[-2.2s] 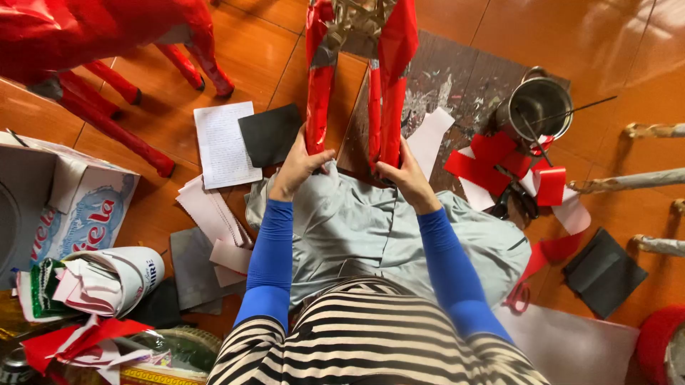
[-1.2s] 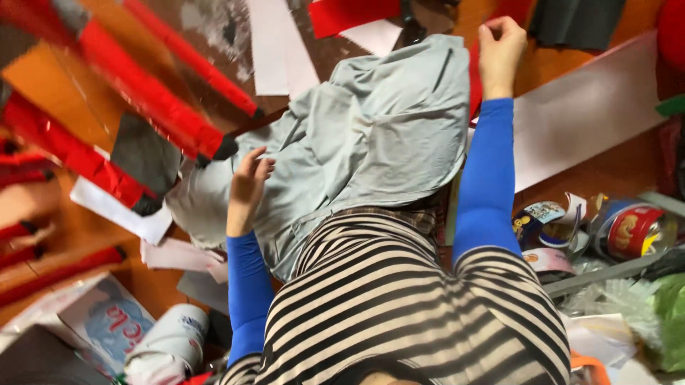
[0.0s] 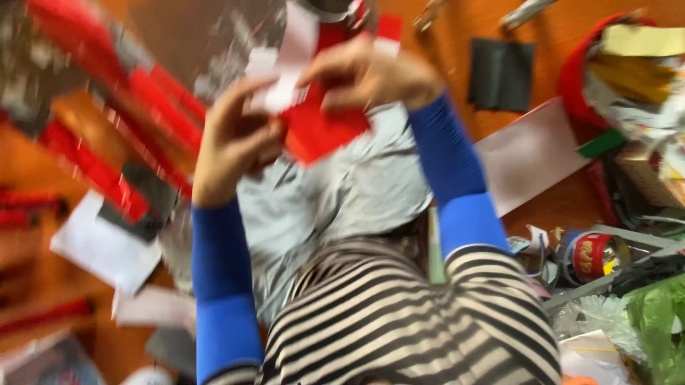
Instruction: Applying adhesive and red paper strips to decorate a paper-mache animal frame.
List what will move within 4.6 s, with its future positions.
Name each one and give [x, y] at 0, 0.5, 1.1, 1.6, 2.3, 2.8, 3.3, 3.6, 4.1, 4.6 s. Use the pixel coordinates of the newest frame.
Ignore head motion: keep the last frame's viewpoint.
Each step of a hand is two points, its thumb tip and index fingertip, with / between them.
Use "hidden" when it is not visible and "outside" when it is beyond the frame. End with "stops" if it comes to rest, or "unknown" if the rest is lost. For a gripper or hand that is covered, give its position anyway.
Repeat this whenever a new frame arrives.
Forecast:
red paper strip with white back: [319, 120] [310, 98] [316, 100] [282, 154] [278, 155] [285, 168] [287, 140] [267, 120] [285, 133] [279, 73]
glue brush stick: [249, 47] [249, 47] [249, 47] [249, 47] [249, 47] [249, 47] [249, 47] [249, 47] [249, 47] outside
left hand: [280, 130]/[273, 84] [285, 95]/[287, 70] [296, 94]/[301, 66] [289, 137]/[273, 77] [288, 146]/[288, 136] [287, 157]/[291, 152] [295, 124]/[280, 93] [289, 116]/[282, 95] [262, 154]/[296, 155] [293, 157]/[287, 150]
right hand: [324, 106]/[302, 83] [327, 63]/[318, 57] [316, 66]/[299, 40] [295, 103]/[281, 96] [285, 133]/[293, 138] [286, 125]/[293, 130] [275, 81]/[283, 96] [313, 78]/[301, 114] [293, 76]/[278, 63] [280, 25]/[273, 7]

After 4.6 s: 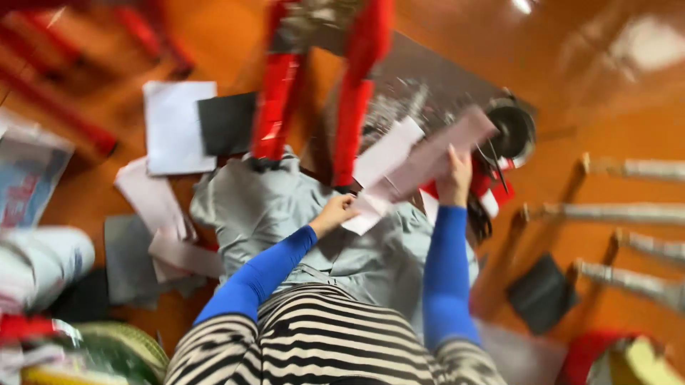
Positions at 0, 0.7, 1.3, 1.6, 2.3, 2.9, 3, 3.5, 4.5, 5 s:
red paper strip with white back: [423, 166] [376, 157] [370, 158] [371, 159] [369, 164] [367, 171] [370, 167] [366, 163] [368, 173] [362, 180]
glue brush stick: [503, 149] [541, 134] [489, 144] [403, 138] [361, 202] [380, 213] [367, 215] [392, 149] [474, 147] [441, 154]
left hand: [361, 213]/[361, 204] [350, 196]/[349, 187] [346, 201]/[350, 193] [346, 200]/[349, 192] [346, 205]/[353, 203] [351, 183]/[355, 181] [354, 183]/[358, 181] [340, 202]/[350, 203] [345, 209]/[353, 204] [355, 189]/[358, 180]
right hand: [451, 145]/[455, 133] [513, 161]/[515, 155] [479, 187]/[473, 184] [411, 169]/[408, 158] [373, 251]/[371, 236] [387, 265]/[387, 253] [377, 268]/[377, 252] [393, 186]/[391, 171] [470, 151]/[466, 148] [407, 191]/[385, 181]

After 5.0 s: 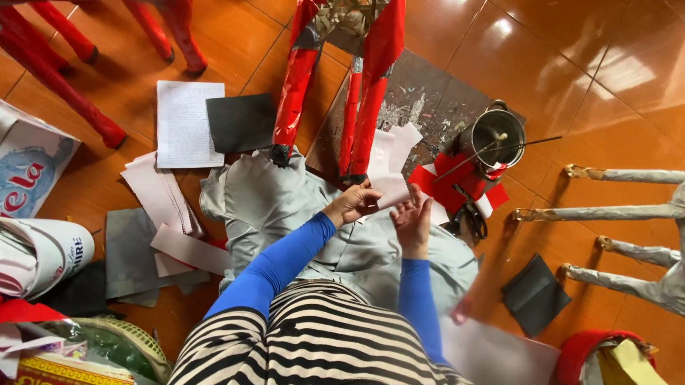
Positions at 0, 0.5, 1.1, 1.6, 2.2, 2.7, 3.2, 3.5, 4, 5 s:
red paper-mache animal with exposed woven frame: [345, 53] [345, 53] [345, 53] [345, 53] [345, 53] [363, 17] [410, 31] [426, 76] [439, 75] [480, 69]
red paper strip with white back: [387, 184] [388, 180] [399, 179] [402, 174] [422, 175] [417, 215] [382, 206] [387, 185] [415, 131] [413, 112]
glue brush stick: [468, 159] [440, 147] [445, 108] [499, 135] [493, 156] stops
left hand: [380, 193]/[382, 184] [373, 202]/[379, 191] [383, 203]/[389, 193] [387, 197]/[395, 187] [409, 185]/[417, 169] [271, 114]/[298, 109] [361, 137]/[351, 101] [363, 175]/[360, 142] [375, 143]/[401, 164] [343, 60]/[348, 56]
right hand: [433, 195]/[410, 185] [417, 163]/[430, 150] [417, 134]/[424, 143] [470, 138]/[466, 142] [432, 202]/[432, 191] [425, 210]/[428, 206] [382, 196]/[385, 195] [396, 167]/[403, 169] [426, 135]/[430, 134] [465, 140]/[469, 139]

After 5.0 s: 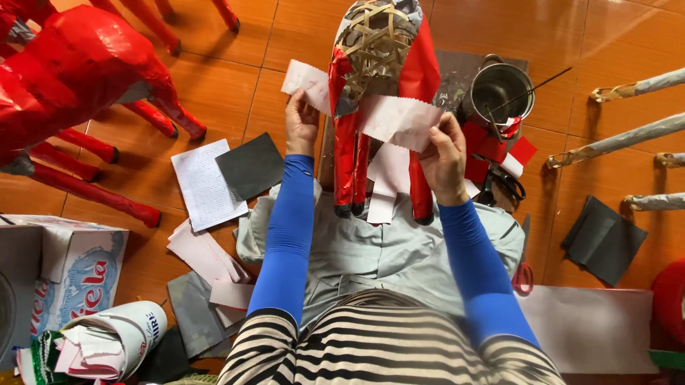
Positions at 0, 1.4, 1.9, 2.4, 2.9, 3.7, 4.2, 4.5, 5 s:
red paper-mache animal with exposed woven frame: [383, 80] [383, 80] [383, 80] [393, 68] [391, 67] [370, 78] stops
red paper strip with white back: [380, 115] [394, 104] [394, 83] [359, 64] [357, 56] [340, 66] [342, 78] [349, 80] [341, 82]
left hand: [302, 90]/[306, 84] [359, 93]/[367, 79] [371, 112]/[379, 93] [343, 75]/[346, 67] [339, 67]/[344, 57] [324, 67]/[328, 74] [322, 64]/[328, 70] [326, 58]/[328, 63] [297, 73]/[299, 57]
right hand: [433, 129]/[437, 127] [437, 95]/[436, 100] [418, 62]/[416, 68] [379, 83]/[384, 67] [372, 71]/[385, 61] [366, 80]/[382, 64] [361, 72]/[387, 57] [375, 81]/[394, 53] [367, 82]/[383, 52]

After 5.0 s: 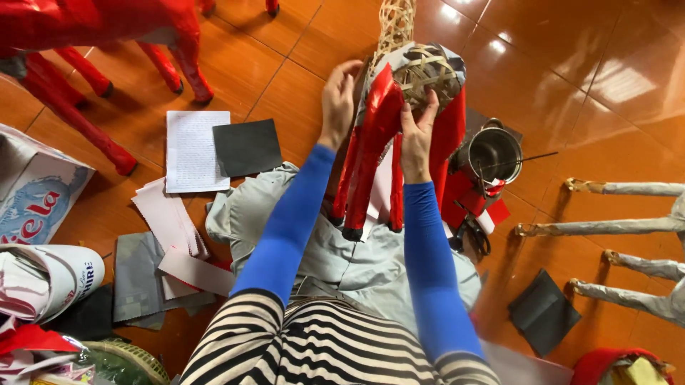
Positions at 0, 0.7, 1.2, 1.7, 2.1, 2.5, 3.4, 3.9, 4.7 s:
red paper-mache animal with exposed woven frame: [414, 102] [406, 103] [406, 101] [383, 56] [347, 68] [342, 57] [328, 61] [365, 138] [365, 138]
red paper strip with white back: [383, 96] [382, 96] [372, 96] [343, 33] [315, 48] [312, 43] [305, 52] [323, 76] [323, 76]
red paper strip with white back: [379, 192] [379, 192] [379, 192] [379, 192] [379, 192] [379, 192] [379, 192] [379, 192] [414, 196]
glue brush stick: [481, 182] [481, 182] [481, 182] [481, 182] [481, 182] [481, 182] [481, 182] [481, 182] [522, 172]
left hand: [349, 74]/[354, 61] [353, 103]/[354, 84] [361, 227]/[347, 188] [311, 192]/[300, 132] [295, 178]/[288, 129] [299, 130]/[266, 91] [296, 157]/[270, 115] [284, 191]/[290, 191] [380, 231]/[378, 218]
right hand: [407, 104]/[428, 84] [408, 108]/[429, 87] [428, 209]/[455, 185] [363, 196]/[386, 161] [343, 180]/[361, 147] [342, 183]/[368, 148] [337, 187]/[360, 152] [379, 210]/[383, 193] [502, 188]/[515, 178]

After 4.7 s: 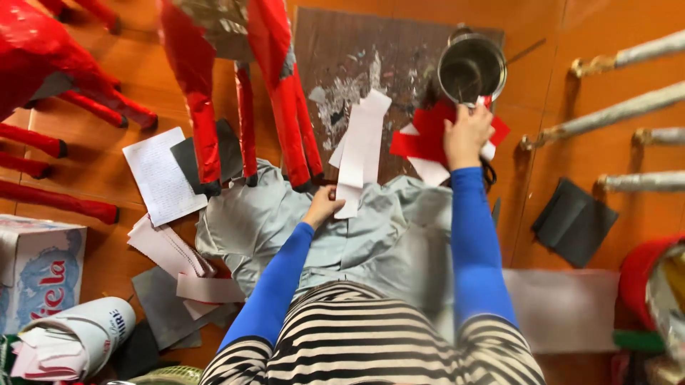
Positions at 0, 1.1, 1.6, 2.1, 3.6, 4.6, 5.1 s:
red paper strip with white back: [354, 163] [324, 177] [320, 178] [320, 178] [333, 183] [303, 246] [338, 225]
glue brush stick: [462, 96] [356, 161] [341, 201] [371, 144] [352, 151] [448, 112] [448, 112]
left hand: [345, 201]/[340, 187] [339, 215]/[344, 201] [338, 219]/[344, 210] [335, 216]/[341, 209] [339, 218]/[345, 216] [347, 183]/[347, 181] [270, 154]/[310, 157]
right hand: [449, 120]/[460, 105] [393, 179]/[385, 170] [374, 234]/[368, 216] [383, 166]/[381, 160] [366, 177]/[362, 164] [360, 203]/[358, 189] [396, 188]/[395, 174]

